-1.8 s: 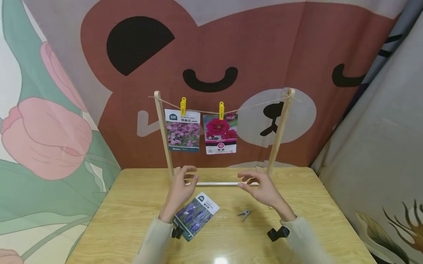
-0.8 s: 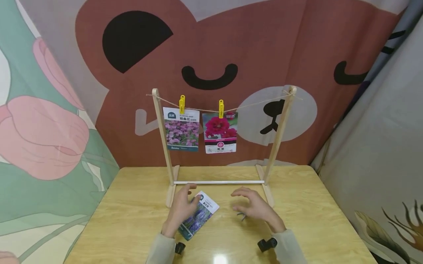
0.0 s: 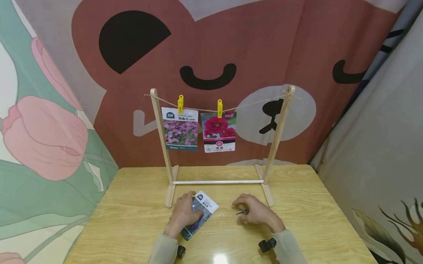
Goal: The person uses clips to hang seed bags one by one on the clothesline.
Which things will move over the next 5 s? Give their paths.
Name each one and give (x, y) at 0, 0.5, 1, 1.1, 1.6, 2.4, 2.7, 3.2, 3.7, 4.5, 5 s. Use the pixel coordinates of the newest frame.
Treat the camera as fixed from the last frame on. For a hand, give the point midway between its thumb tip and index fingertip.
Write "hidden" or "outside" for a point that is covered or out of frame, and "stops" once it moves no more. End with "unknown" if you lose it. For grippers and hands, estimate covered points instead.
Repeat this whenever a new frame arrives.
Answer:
gray clothespin: (243, 213) (243, 211) (243, 210) (242, 208) (243, 208) (243, 205) (242, 204) (244, 199) (246, 196) (248, 194) (248, 192)
left hand: (201, 203) (201, 205) (201, 204) (201, 204) (200, 206) (198, 204) (197, 200) (199, 201) (203, 199) (201, 196) (201, 194)
right hand: (236, 213) (239, 216) (239, 214) (239, 213) (239, 212) (241, 208) (241, 205) (245, 199) (247, 196) (248, 192) (248, 191)

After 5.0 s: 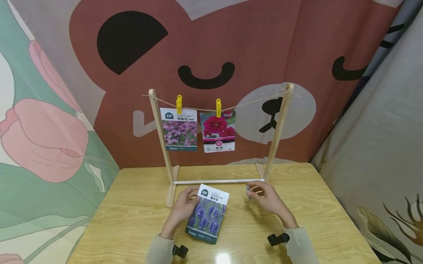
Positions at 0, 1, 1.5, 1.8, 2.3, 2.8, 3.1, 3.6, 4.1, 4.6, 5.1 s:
lavender seed packet: (208, 213) (218, 203) (224, 194) (226, 191) (233, 184) (240, 175) (243, 170) (248, 163) (250, 154) (253, 142) (256, 135)
gray clothespin: (249, 191) (252, 183) (254, 173) (257, 168) (268, 157) (268, 148) (268, 142) (269, 132) (269, 124) (268, 114) (269, 106)
left hand: (202, 193) (208, 189) (213, 183) (216, 180) (224, 173) (228, 162) (232, 157) (236, 149) (238, 141) (240, 131) (243, 123)
right hand: (248, 189) (252, 179) (254, 169) (258, 165) (269, 153) (269, 144) (269, 140) (270, 128) (268, 118) (268, 109) (271, 100)

